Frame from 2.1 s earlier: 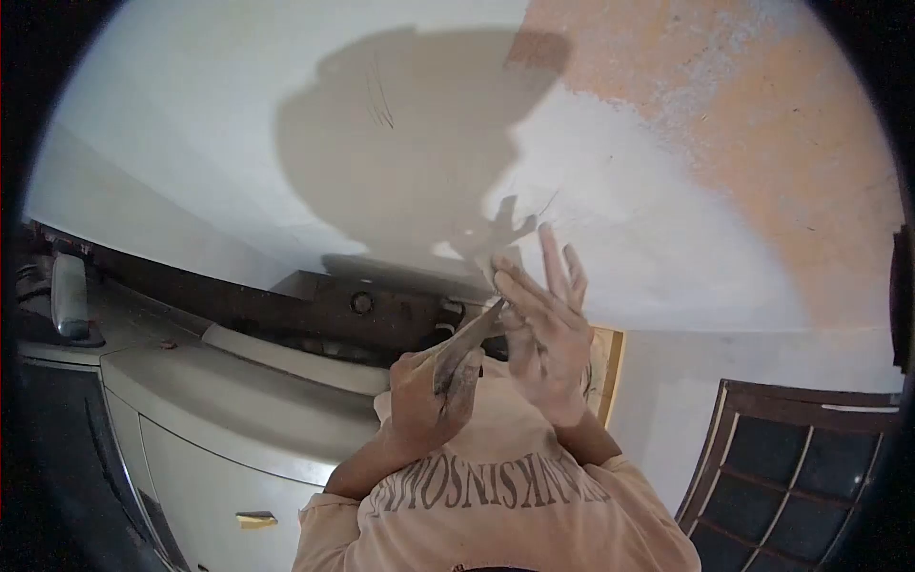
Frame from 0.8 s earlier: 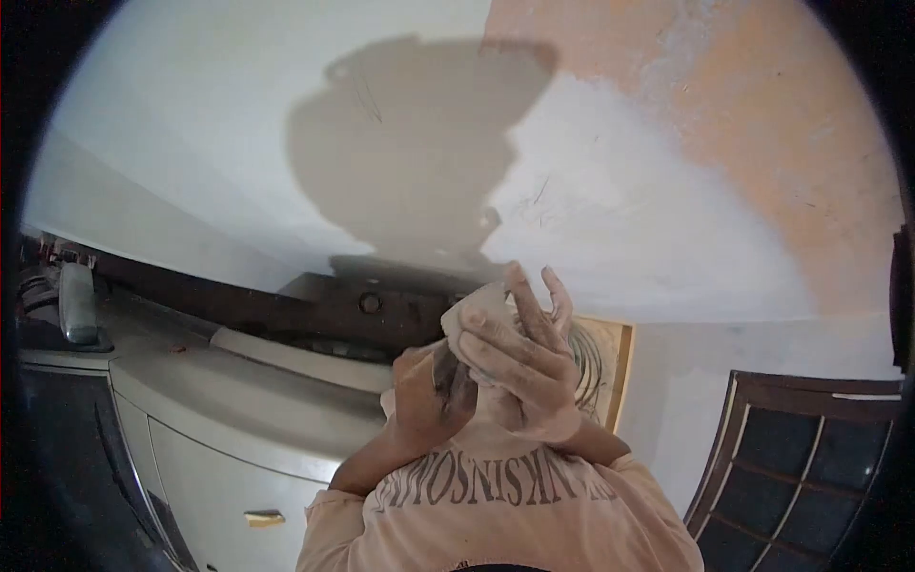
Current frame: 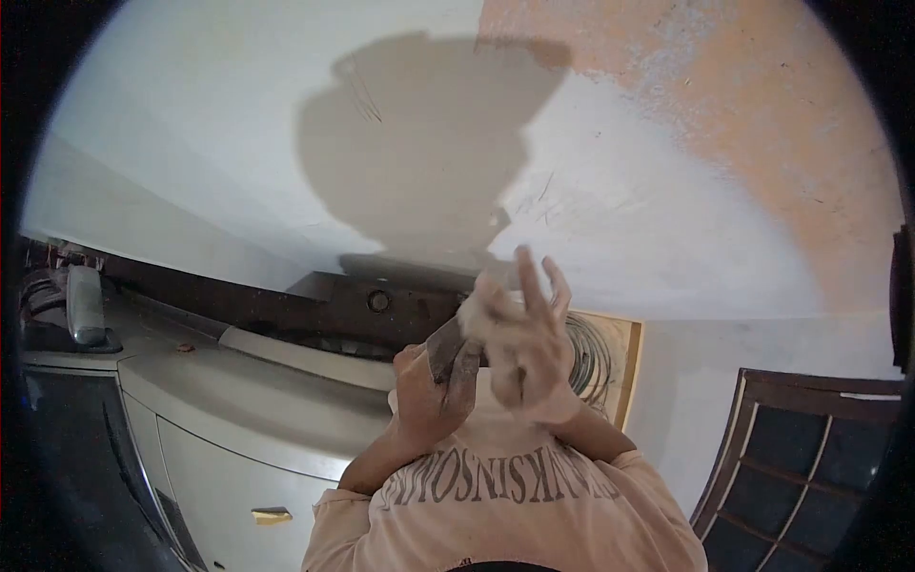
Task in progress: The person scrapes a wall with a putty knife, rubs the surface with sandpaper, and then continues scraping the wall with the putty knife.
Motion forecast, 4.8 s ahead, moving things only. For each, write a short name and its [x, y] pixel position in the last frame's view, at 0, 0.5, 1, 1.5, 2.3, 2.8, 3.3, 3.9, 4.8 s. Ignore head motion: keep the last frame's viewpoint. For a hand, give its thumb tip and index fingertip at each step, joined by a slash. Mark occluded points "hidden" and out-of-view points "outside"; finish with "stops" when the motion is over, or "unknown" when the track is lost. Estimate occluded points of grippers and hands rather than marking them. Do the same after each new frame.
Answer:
metal putty knife with cream handle: [446, 349] [445, 352] [449, 340] [438, 359] [448, 349] [446, 385] [444, 339] [441, 346] [444, 339]
folded piece of sandpaper: [483, 300] [476, 303] [484, 273] [458, 312] [466, 290] [440, 334] [459, 272] [452, 285] [469, 261]
left hand: [478, 340]/[478, 331] [477, 346]/[478, 340] [471, 337]/[475, 344] [468, 341]/[464, 338] [476, 344]/[474, 345] [477, 348]/[467, 343] [468, 343]/[464, 349] [473, 345]/[472, 339] [468, 337]/[471, 334]
right hand: [497, 323]/[477, 291] [491, 334]/[457, 299] [493, 309]/[471, 276] [477, 337]/[449, 303] [492, 320]/[458, 291] [463, 359]/[427, 342] [491, 309]/[458, 273] [479, 311]/[451, 278] [482, 300]/[465, 255]

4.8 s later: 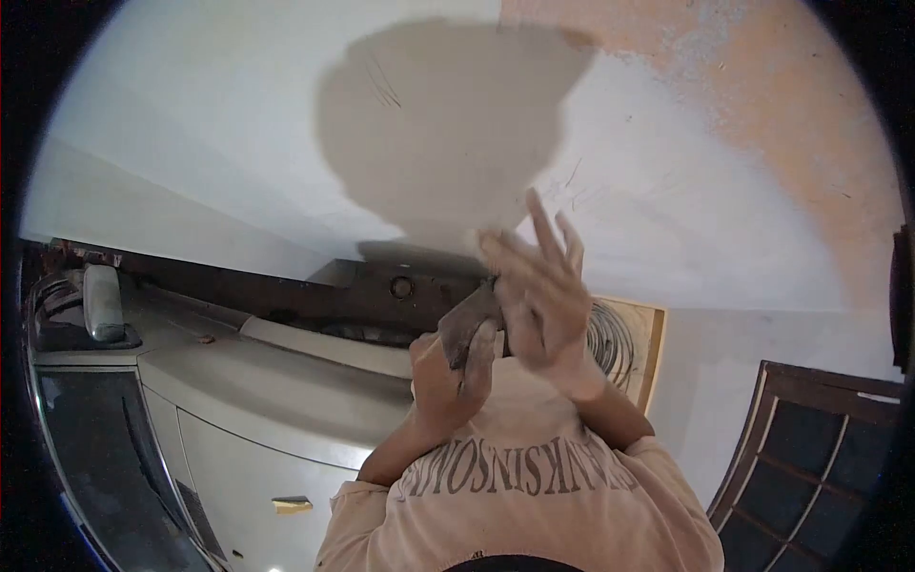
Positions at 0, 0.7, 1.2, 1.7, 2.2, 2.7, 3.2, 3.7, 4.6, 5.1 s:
metal putty knife with cream handle: [460, 329] [441, 328] [453, 321] [450, 321] [423, 321] [432, 317] [423, 327] [389, 317] [392, 320] [401, 332]
folded piece of sandpaper: [485, 249] [472, 290] [480, 249] [488, 242] [461, 282] [470, 249] [462, 260] [429, 311] [431, 308] [421, 304]
left hand: [485, 327]/[488, 324] [476, 319]/[482, 326] [477, 324]/[480, 332] [479, 316]/[480, 328] [458, 314]/[460, 318] [456, 316]/[458, 314] [442, 329]/[450, 323] [420, 323]/[425, 317] [424, 324]/[431, 309] [436, 324]/[442, 320]
right hand: [499, 288]/[481, 243] [495, 298]/[476, 260] [493, 284]/[477, 243] [492, 279]/[484, 233] [471, 305]/[456, 269] [479, 280]/[473, 236] [464, 301]/[455, 258] [445, 329]/[423, 302] [455, 322]/[429, 290] [447, 324]/[415, 296]

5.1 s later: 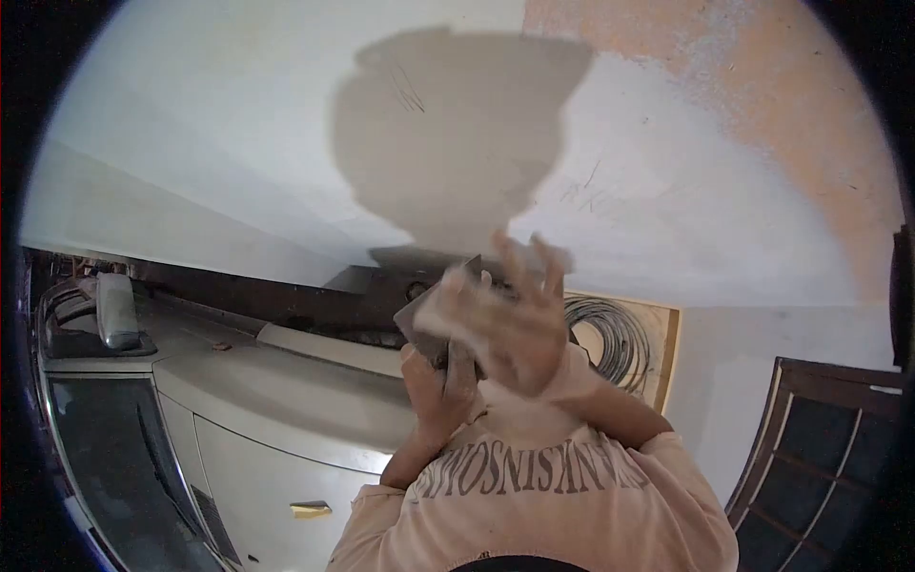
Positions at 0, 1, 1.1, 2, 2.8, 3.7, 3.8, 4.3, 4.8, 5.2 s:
metal putty knife with cream handle: [426, 335] [434, 343] [454, 319] [455, 324] [464, 320] [457, 329] [478, 277] [460, 313] [461, 348] [462, 359]
folded piece of sandpaper: [446, 306] [432, 304] [456, 241] [455, 263] [463, 255] [446, 276] [431, 312] [448, 254] [437, 293] [432, 303]
left hand: [462, 326]/[466, 322] [471, 320]/[472, 323] [482, 321]/[482, 333] [490, 326]/[489, 338] [500, 336]/[488, 335] [490, 322]/[489, 332] [495, 332]/[485, 333] [499, 326]/[487, 336] [493, 317]/[490, 325] [498, 333]/[489, 334]
right hand: [472, 326]/[441, 298] [467, 316]/[440, 285] [473, 302]/[448, 264] [477, 313]/[447, 282] [482, 287]/[462, 259] [469, 305]/[447, 274] [458, 338]/[430, 311] [474, 283]/[451, 250] [468, 324]/[441, 293] [473, 330]/[438, 304]

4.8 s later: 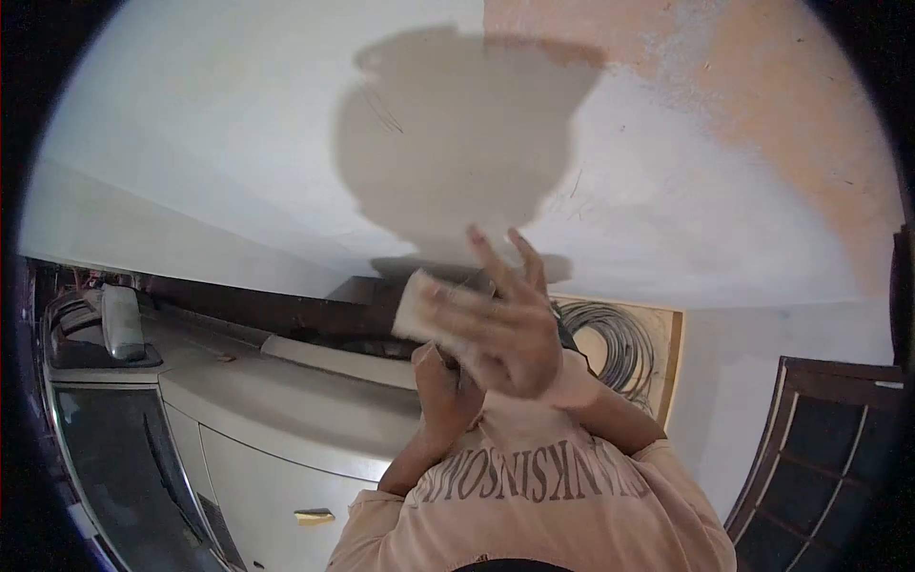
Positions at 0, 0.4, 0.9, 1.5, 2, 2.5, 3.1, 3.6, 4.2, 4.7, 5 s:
metal putty knife with cream handle: [449, 360] [452, 371] [465, 292] [441, 320] [436, 323] [426, 325] [432, 310] [424, 319] [345, 347] [246, 516] [224, 496]
folded piece of sandpaper: [422, 309] [417, 318] [416, 325] [457, 266] [455, 272] [449, 293] [527, 269] [539, 278] [401, 327] [262, 500] hidden
left hand: [479, 330]/[478, 338] [486, 345]/[478, 346] [478, 338]/[472, 345] [473, 329]/[475, 342] [465, 320]/[471, 336] [462, 323]/[468, 333] [439, 314]/[460, 310] [458, 324]/[453, 290] [377, 345]/[368, 344] [260, 504]/[254, 497] unknown
right hand: [453, 338]/[424, 310] [458, 343]/[422, 320] [457, 343]/[422, 328] [468, 299]/[451, 266] [482, 296]/[457, 270] [469, 315]/[452, 283] [534, 275]/[515, 254] [552, 287]/[523, 256] [463, 339]/[469, 276] [470, 325]/[476, 282] unknown

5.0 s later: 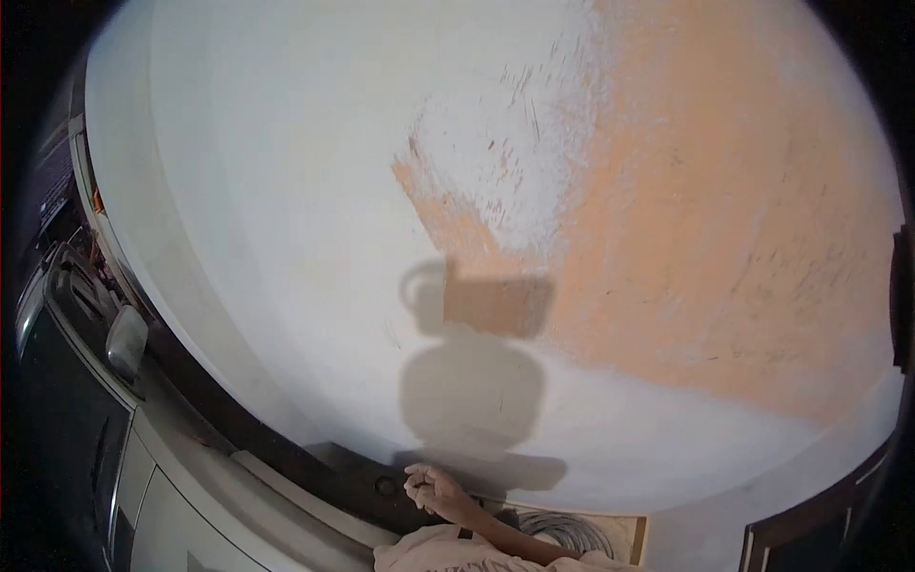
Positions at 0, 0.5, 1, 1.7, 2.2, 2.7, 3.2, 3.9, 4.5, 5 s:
metal putty knife with cream handle: [168, 519] [170, 440] [489, 371] [476, 381] [536, 370] [536, 364] [535, 359] stops

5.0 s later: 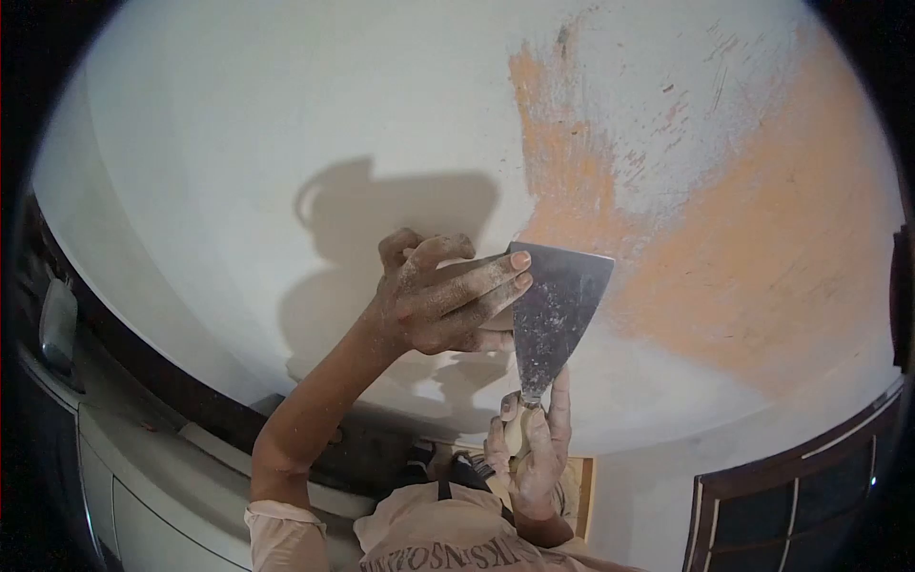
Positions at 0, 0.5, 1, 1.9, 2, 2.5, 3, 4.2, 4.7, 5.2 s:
metal putty knife with cream handle: [550, 323] [549, 321] [549, 316] [554, 315] [561, 302] [560, 304] [554, 295] [558, 292] [555, 294] [539, 300]
left hand: [520, 344]/[518, 284] [517, 343]/[520, 286] [511, 336]/[516, 279] [514, 324]/[516, 275] [527, 310]/[527, 260] [523, 303]/[523, 267] [511, 306]/[510, 274] [523, 274]/[524, 260] [519, 279]/[518, 258] [509, 279]/[502, 245]
right hand: [540, 412]/[560, 358] [535, 407]/[558, 352] [537, 406]/[547, 353] [538, 406]/[551, 353] [544, 399]/[559, 343] [537, 406]/[560, 351] [532, 406]/[557, 351] [538, 395]/[563, 340] [541, 393]/[552, 342] [527, 403]/[558, 346]

